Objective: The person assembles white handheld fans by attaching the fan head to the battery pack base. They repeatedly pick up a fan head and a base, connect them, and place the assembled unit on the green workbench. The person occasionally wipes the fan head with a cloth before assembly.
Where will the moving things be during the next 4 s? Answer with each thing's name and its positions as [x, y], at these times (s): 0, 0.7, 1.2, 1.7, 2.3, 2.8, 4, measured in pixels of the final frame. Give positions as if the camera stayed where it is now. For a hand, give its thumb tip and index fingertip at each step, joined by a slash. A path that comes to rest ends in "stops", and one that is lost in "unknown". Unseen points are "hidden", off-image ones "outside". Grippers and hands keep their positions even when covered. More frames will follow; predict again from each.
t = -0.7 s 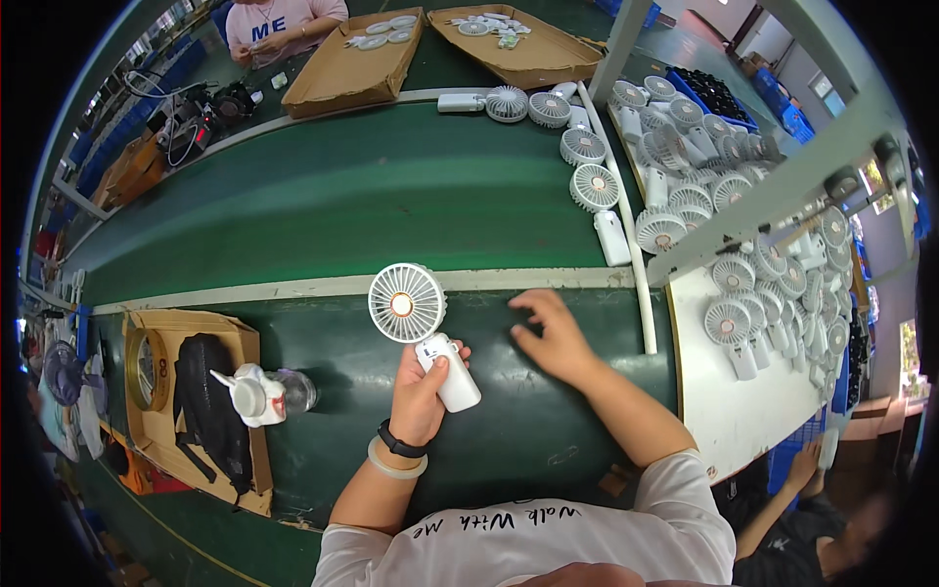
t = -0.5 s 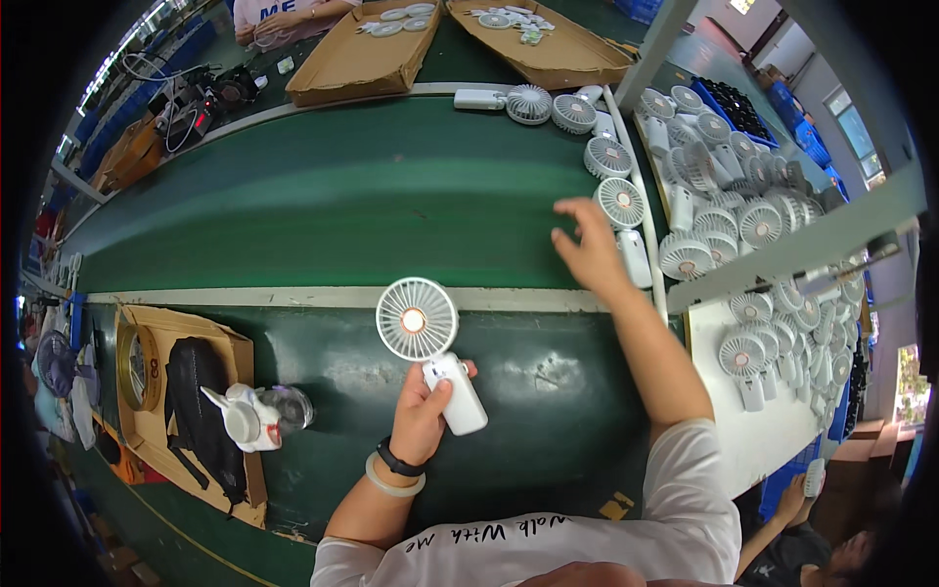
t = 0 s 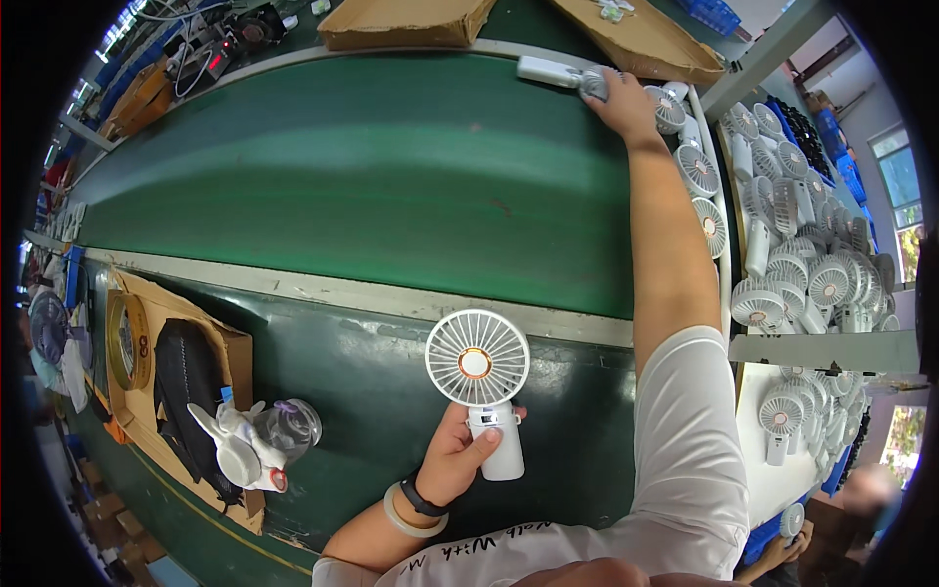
white handheld fan: [484, 393] [492, 382] [493, 377] [490, 372] [482, 393] [485, 403] [487, 403]
white handheld fan: [572, 78] [579, 121] [619, 183] [633, 287] [626, 390] [603, 403] [613, 404]
left hand: [497, 431]/[498, 392] [504, 419]/[504, 380] [503, 411]/[507, 381] [501, 406]/[504, 375] [469, 408]/[496, 378] stops
right hand: [589, 104]/[603, 73] [523, 135]/[534, 102] [640, 205]/[639, 187] [654, 308]/[628, 280] [656, 374]/[602, 356] [590, 394]/[583, 362] [592, 398]/[583, 368]

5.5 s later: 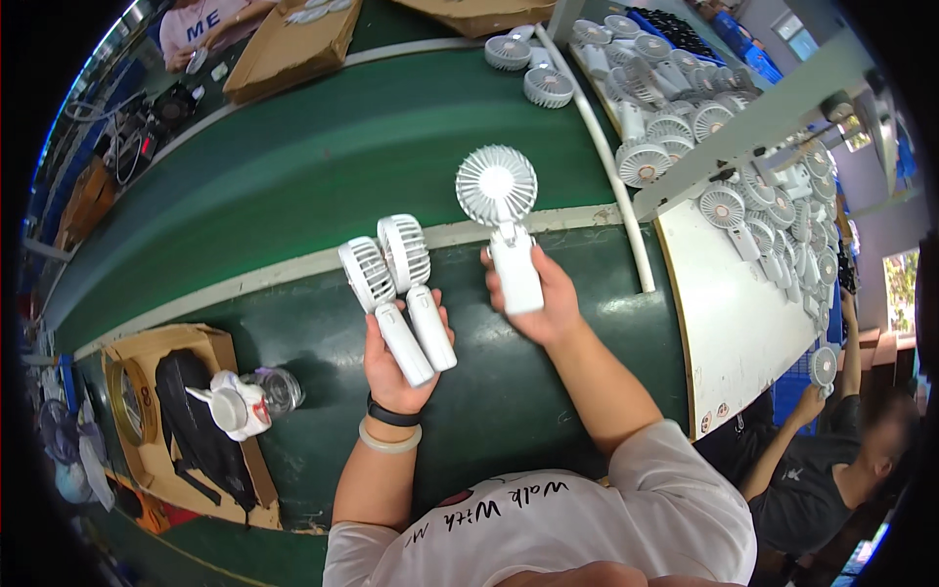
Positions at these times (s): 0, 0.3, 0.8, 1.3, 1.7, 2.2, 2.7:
white handheld fan: [383, 305] [391, 309] [392, 313] [397, 327] [390, 335] [381, 332] [525, 293]
white handheld fan: [415, 288] [426, 293] [429, 296] [433, 305] [426, 310] [419, 311] [481, 263]
white handheld fan: [506, 225] [505, 241] [500, 259] [495, 261] [464, 284] [460, 301] [452, 276]
left hand: [368, 313]/[401, 301] [372, 313]/[414, 295] [375, 313]/[438, 294] [382, 337]/[445, 306] [376, 343]/[425, 298] [362, 346]/[435, 306] [431, 344]/[428, 298]
right hand: [537, 243]/[500, 237] [547, 258]/[498, 262] [512, 286]/[491, 272] [499, 296]/[485, 276] [483, 324]/[470, 293] [481, 332]/[466, 302] [540, 326]/[470, 290]

